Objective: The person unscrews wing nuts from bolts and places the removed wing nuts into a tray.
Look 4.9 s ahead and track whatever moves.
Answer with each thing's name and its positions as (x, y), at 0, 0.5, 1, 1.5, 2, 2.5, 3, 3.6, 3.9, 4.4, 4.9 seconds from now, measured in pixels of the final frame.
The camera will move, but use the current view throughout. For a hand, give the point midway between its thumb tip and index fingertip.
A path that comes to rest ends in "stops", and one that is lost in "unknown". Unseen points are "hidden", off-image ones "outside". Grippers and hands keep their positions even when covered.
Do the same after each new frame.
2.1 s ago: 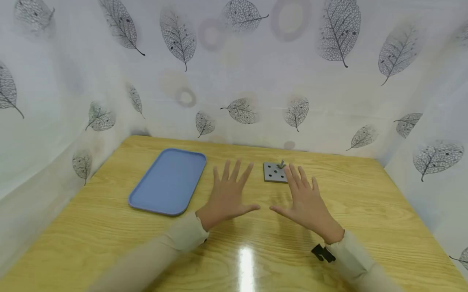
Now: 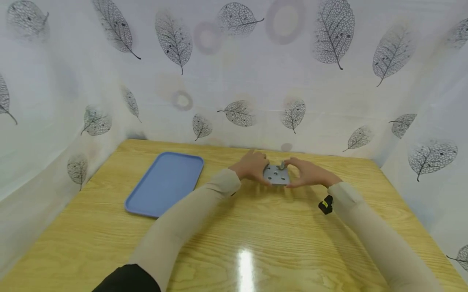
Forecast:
gray metal plate with holes and a bolt: (276, 175) (278, 176) (281, 169) (284, 168) (280, 168) (277, 168) (269, 178) (265, 182) (264, 183) (261, 186) (261, 190)
metal wing nut: (281, 168) (284, 167) (285, 156) (283, 153) (278, 151) (274, 152) (261, 166) (257, 174) (257, 174) stops
left hand: (268, 177) (271, 177) (272, 173) (275, 174) (273, 174) (271, 176) (266, 187) (249, 179) (248, 177) (254, 175) (256, 179)
right hand: (284, 176) (289, 176) (291, 166) (287, 164) (275, 167) (271, 170) (264, 183) (262, 187) (259, 188) (256, 192) (255, 194)

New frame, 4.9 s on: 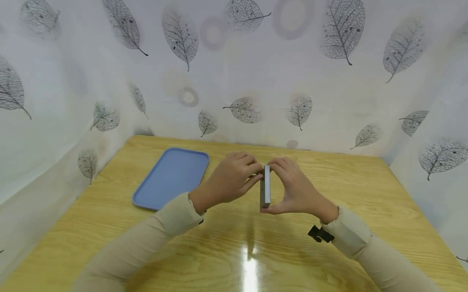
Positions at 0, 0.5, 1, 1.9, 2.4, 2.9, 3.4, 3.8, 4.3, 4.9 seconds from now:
left hand: (262, 176) (261, 174) (256, 174) (261, 181) (260, 185) (258, 187) (258, 180) (259, 177) (256, 185) (258, 181)

